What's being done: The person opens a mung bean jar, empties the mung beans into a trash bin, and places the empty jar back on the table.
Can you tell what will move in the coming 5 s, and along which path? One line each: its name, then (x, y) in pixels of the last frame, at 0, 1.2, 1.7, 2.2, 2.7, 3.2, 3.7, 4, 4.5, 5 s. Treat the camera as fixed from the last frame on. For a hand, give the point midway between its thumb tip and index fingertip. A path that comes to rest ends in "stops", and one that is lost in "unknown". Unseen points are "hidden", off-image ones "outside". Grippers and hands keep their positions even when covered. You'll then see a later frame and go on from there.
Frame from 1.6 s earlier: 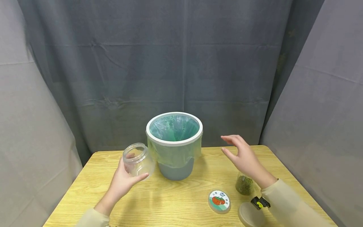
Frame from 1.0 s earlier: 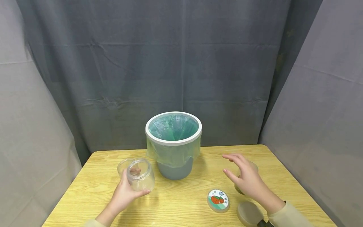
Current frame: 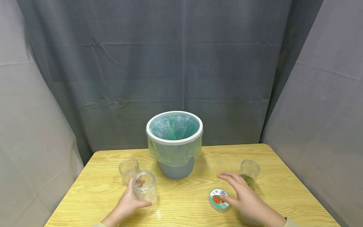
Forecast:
clear lidded jar of mung beans: (248, 176) (248, 176) (248, 176) (248, 176) (248, 176) (248, 176) (248, 176) (246, 177) (245, 176) (239, 164)
left hand: (153, 189) (150, 189) (149, 189) (143, 182) (138, 175) (148, 169) (161, 176) (163, 178) (165, 176) (167, 165)
right hand: (222, 184) (220, 191) (221, 189) (230, 182) (242, 170) (245, 162) (243, 163) (244, 164) (245, 163) (239, 151)

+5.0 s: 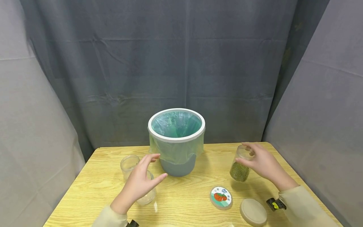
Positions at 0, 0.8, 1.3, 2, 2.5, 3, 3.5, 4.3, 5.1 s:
clear lidded jar of mung beans: (242, 163) (222, 153) (209, 155) (196, 161) (194, 161) (192, 162) (188, 169) (187, 175) (189, 177)
left hand: (169, 163) (181, 157) (191, 159) (201, 165) (200, 167) (194, 168) (191, 172) (190, 179) (191, 178)
right hand: (242, 150) (222, 138) (209, 139) (197, 145) (196, 146) (200, 147) (200, 154) (200, 161) (200, 161)

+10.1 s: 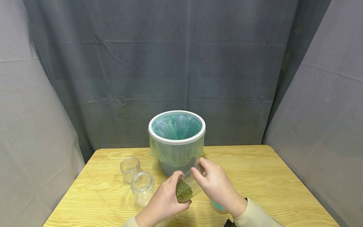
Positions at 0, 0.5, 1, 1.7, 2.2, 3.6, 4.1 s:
clear lidded jar of mung beans: (191, 185) (190, 185) (190, 188) (189, 188) (188, 186) (188, 192) (186, 184)
left hand: (193, 187) (192, 190) (193, 191) (192, 192) (189, 188) (191, 197) (188, 188)
right hand: (199, 169) (198, 170) (198, 171) (197, 172) (196, 170) (194, 178) (198, 170)

